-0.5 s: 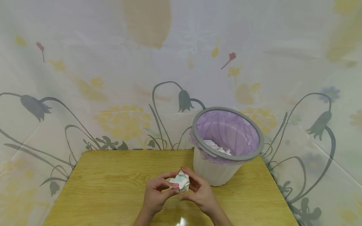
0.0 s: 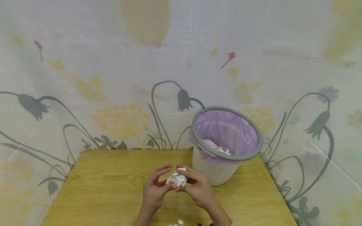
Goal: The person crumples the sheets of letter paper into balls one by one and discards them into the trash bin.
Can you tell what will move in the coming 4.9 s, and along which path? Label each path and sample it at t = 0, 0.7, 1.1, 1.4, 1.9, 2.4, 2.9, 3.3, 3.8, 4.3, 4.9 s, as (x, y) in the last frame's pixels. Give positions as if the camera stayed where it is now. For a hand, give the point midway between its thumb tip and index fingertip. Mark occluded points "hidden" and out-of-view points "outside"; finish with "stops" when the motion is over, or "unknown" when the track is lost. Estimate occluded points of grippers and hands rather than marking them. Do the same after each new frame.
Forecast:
crumpled white paper ball: (177, 180) (182, 177) (183, 175) (184, 178) (184, 178) (180, 176) (176, 175) (175, 176) (173, 176) (172, 175) (172, 164)
left hand: (176, 176) (182, 174) (182, 177) (183, 178) (183, 178) (180, 177) (175, 176) (174, 176) (172, 177) (171, 177) (172, 164)
right hand: (179, 179) (184, 177) (185, 173) (187, 176) (186, 177) (200, 174) (230, 172) (257, 162) (269, 145) (261, 141) (259, 142)

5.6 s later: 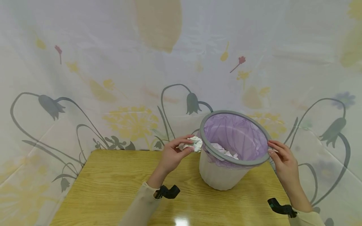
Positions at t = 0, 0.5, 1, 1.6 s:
crumpled white paper ball: (195, 144) (211, 135) (228, 127) hidden
left hand: (195, 146) (211, 137) (230, 127) unknown

